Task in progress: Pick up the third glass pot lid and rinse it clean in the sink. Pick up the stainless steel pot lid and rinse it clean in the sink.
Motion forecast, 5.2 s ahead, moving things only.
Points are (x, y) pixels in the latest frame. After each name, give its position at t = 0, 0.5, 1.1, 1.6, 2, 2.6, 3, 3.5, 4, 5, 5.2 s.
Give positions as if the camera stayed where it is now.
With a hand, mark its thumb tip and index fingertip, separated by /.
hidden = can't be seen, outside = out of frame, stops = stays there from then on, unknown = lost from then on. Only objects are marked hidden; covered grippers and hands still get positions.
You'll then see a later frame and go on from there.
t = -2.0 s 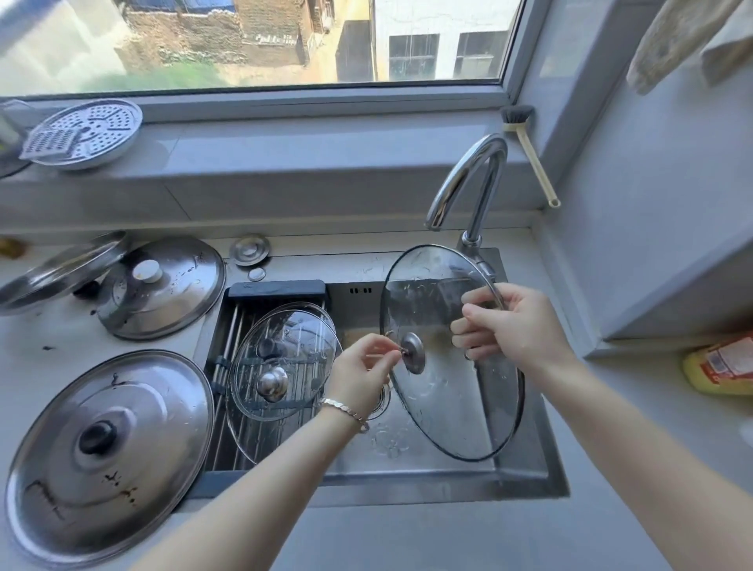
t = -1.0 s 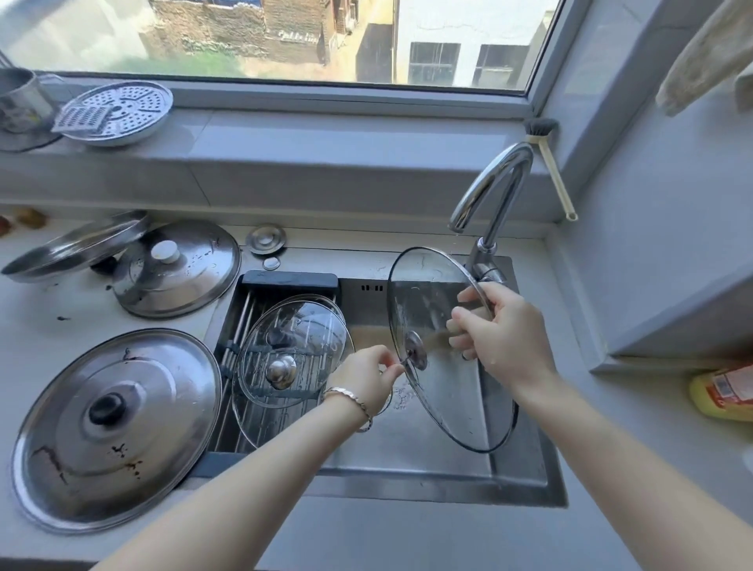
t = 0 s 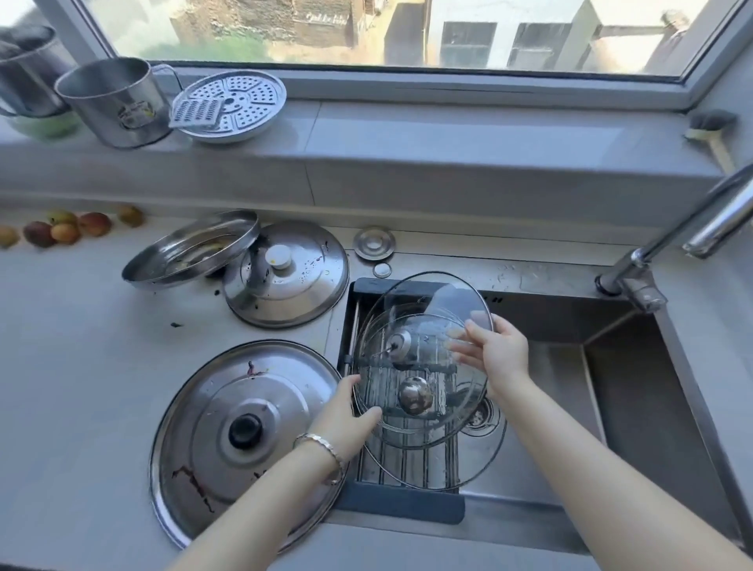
glass pot lid with metal rim: (424, 357) (428, 373) (430, 359) stops
large steel pot lid with black knob: (247, 440) (247, 440) (254, 446) (375, 427) (562, 416) (565, 386) (573, 370) (606, 375) (612, 395) (614, 391) (626, 392)
chrome faucet handle: (644, 293) (644, 293) (644, 293) (644, 293) (644, 293) (654, 298) (643, 292) (652, 293) (671, 295) stops
left hand: (378, 404)/(358, 370) (345, 404)/(341, 385) (260, 426)/(249, 404) (362, 389)/(339, 381) (461, 356)/(407, 345) (476, 341)/(478, 371) (492, 302)/(506, 336) (517, 308)/(537, 343) (535, 321)/(550, 368) (544, 323)/(562, 376) (556, 325)/(571, 377)
right hand: (465, 324)/(467, 317) (482, 348)/(506, 346) (380, 380)/(379, 368) (456, 334)/(440, 366) (685, 378)/(643, 386) (672, 314)/(659, 344) (633, 301)/(628, 319) (645, 309)/(635, 325) (574, 325)/(587, 290) (543, 311)/(555, 279) (572, 291)/(593, 276)

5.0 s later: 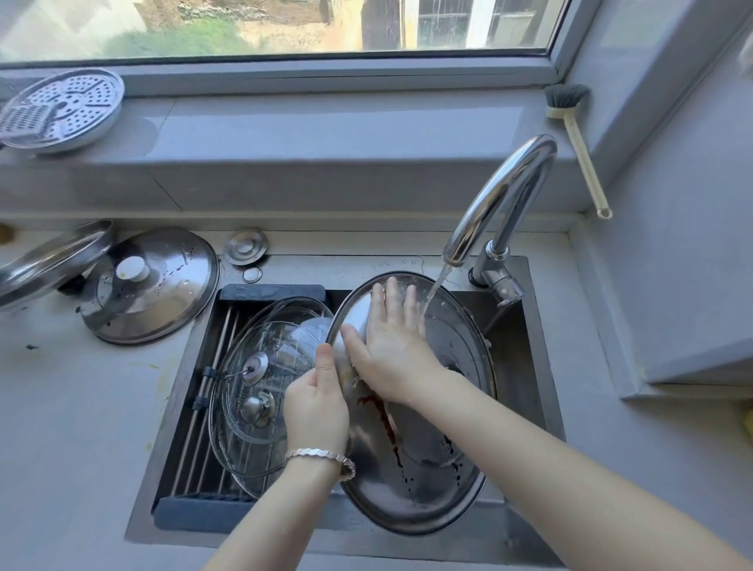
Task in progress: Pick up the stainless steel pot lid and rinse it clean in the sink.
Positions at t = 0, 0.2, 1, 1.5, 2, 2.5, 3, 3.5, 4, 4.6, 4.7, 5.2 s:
large steel pot lid with black knob: (409, 401) (417, 402) (418, 344) (394, 332) (355, 310) (356, 317) (357, 320) (350, 316) (401, 375) (425, 390) (434, 399) (396, 376)
left hand: (321, 338)/(334, 394) (332, 338)/(333, 395) (309, 291)/(341, 333) (284, 296)/(326, 326) (231, 317)/(285, 337) (238, 327)/(284, 334) (240, 348)/(283, 344) (230, 345)/(274, 344) (273, 355)/(312, 396) (310, 341)/(348, 371) (317, 345)/(349, 392) (322, 332)/(337, 356)
right hand: (349, 319)/(382, 281) (388, 294)/(426, 275) (358, 327)/(366, 277) (351, 318)/(360, 273) (381, 355)/(413, 303) (380, 343)/(418, 304) (366, 360)/(392, 302) (410, 340)/(447, 317) (433, 288)/(435, 272) (330, 382)/(324, 328) (354, 342)/(362, 289) (441, 345)/(438, 355)

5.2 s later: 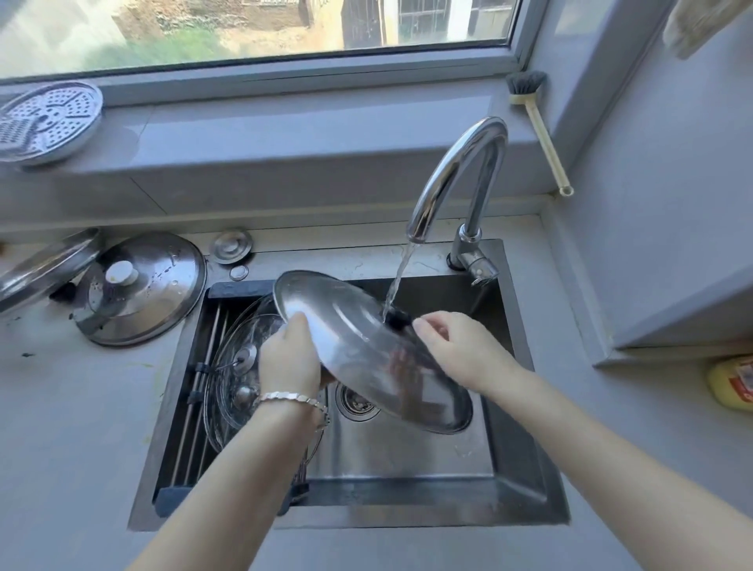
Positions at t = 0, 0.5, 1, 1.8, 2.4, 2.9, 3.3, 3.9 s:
large steel pot lid with black knob: (373, 351) (456, 386) (394, 376) (401, 355) (411, 377) (355, 377) (381, 361) (408, 377)
left hand: (300, 314)/(315, 334) (424, 333)/(380, 341) (334, 350)/(349, 362) (303, 354)/(318, 360) (303, 355)/(319, 373) (303, 326)/(303, 366) (319, 325)/(334, 344) (313, 330)/(327, 366)
right hand: (414, 320)/(414, 331) (470, 352)/(423, 347) (407, 294)/(408, 260) (322, 415)/(309, 355) (340, 318)/(354, 274) (422, 365)/(428, 351) (397, 325)/(434, 313) (357, 307)/(366, 264)

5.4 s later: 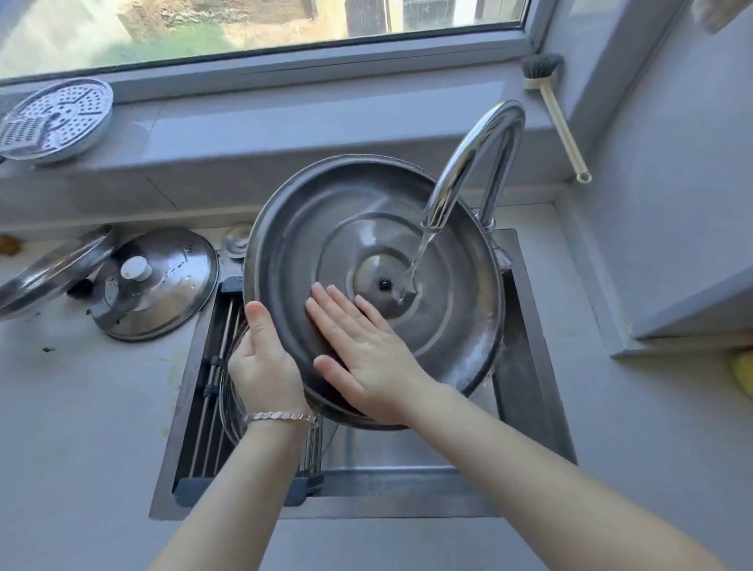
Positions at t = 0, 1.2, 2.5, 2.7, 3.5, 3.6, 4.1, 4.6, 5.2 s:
large steel pot lid with black knob: (375, 290) (389, 361) (431, 380) (416, 384) (447, 378) (419, 376) (395, 341) (374, 326) (368, 349)
left hand: (249, 300)/(281, 339) (279, 330)/(290, 380) (361, 376)/(359, 385) (380, 353)/(368, 361) (387, 315)/(372, 353) (358, 317)/(353, 359) (278, 364)/(290, 381) (262, 328)/(292, 341) (302, 306)/(318, 350)
right hand: (312, 354)/(307, 296) (469, 339)/(463, 352) (492, 371)/(506, 368) (451, 364)/(454, 350) (428, 313)/(427, 294) (431, 307)/(428, 276) (500, 299)/(478, 311) (469, 335)/(464, 342) (460, 275)/(457, 260)

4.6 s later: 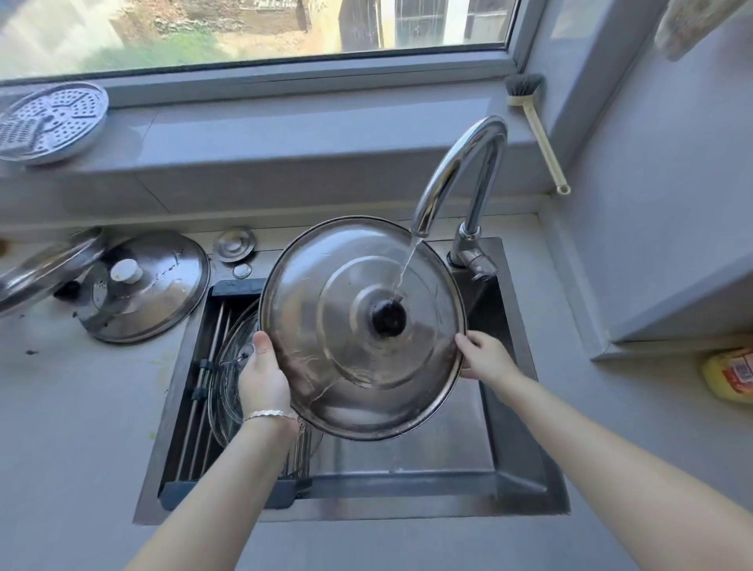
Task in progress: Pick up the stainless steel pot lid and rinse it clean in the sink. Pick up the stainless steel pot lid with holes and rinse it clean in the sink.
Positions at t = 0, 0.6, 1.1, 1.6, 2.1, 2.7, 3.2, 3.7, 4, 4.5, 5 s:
large steel pot lid with black knob: (364, 327) (358, 345) (380, 375) (385, 383) (295, 389) (281, 361) (276, 362) (256, 361) stops
deep steel pot lid with holes: (47, 271) (47, 271) (47, 271) (47, 271) (47, 271) (47, 271) (47, 271) (46, 275) (45, 271) (231, 339) (399, 357)
left hand: (254, 329)/(282, 342) (294, 306)/(309, 349) (329, 297)/(342, 344) (280, 394)/(294, 410) (187, 423)/(190, 426) (118, 408)/(128, 406) (131, 407)/(140, 407) (0, 280)/(40, 292) (18, 313)/(32, 298) (100, 340)/(126, 353) (299, 317)/(308, 333)
right hand: (456, 338)/(451, 346) (446, 280)/(444, 266) (406, 349)/(404, 346) (405, 350)/(396, 358) (274, 334)/(288, 325) (226, 336)/(249, 335) (222, 344)/(240, 330) (171, 302)/(182, 300) (174, 312)/(175, 318) (295, 276)/(284, 298) (496, 324)/(484, 325)

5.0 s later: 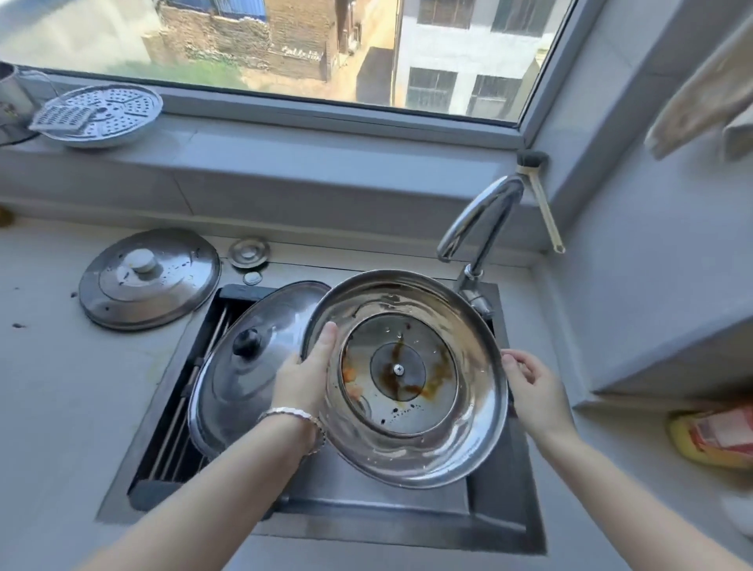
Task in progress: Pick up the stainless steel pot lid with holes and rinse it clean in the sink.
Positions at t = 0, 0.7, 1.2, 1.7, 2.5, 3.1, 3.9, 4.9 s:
deep steel pot lid with holes: (405, 377) (416, 347) (410, 342) (414, 340) (419, 351) (416, 341) (439, 365) (436, 351)
left hand: (331, 319)/(329, 339) (348, 297)/(361, 322) (338, 291)/(351, 306) (339, 292)/(355, 317) (335, 310)/(353, 325) (339, 304)/(363, 332) (350, 321)/(375, 343) (371, 306)/(372, 349)
right hand: (503, 354)/(492, 353) (465, 297)/(466, 312) (477, 317)/(477, 323) (473, 300)/(495, 297) (380, 373)/(388, 320) (384, 354)/(424, 310) (372, 365)/(368, 317) (418, 326)/(449, 302)

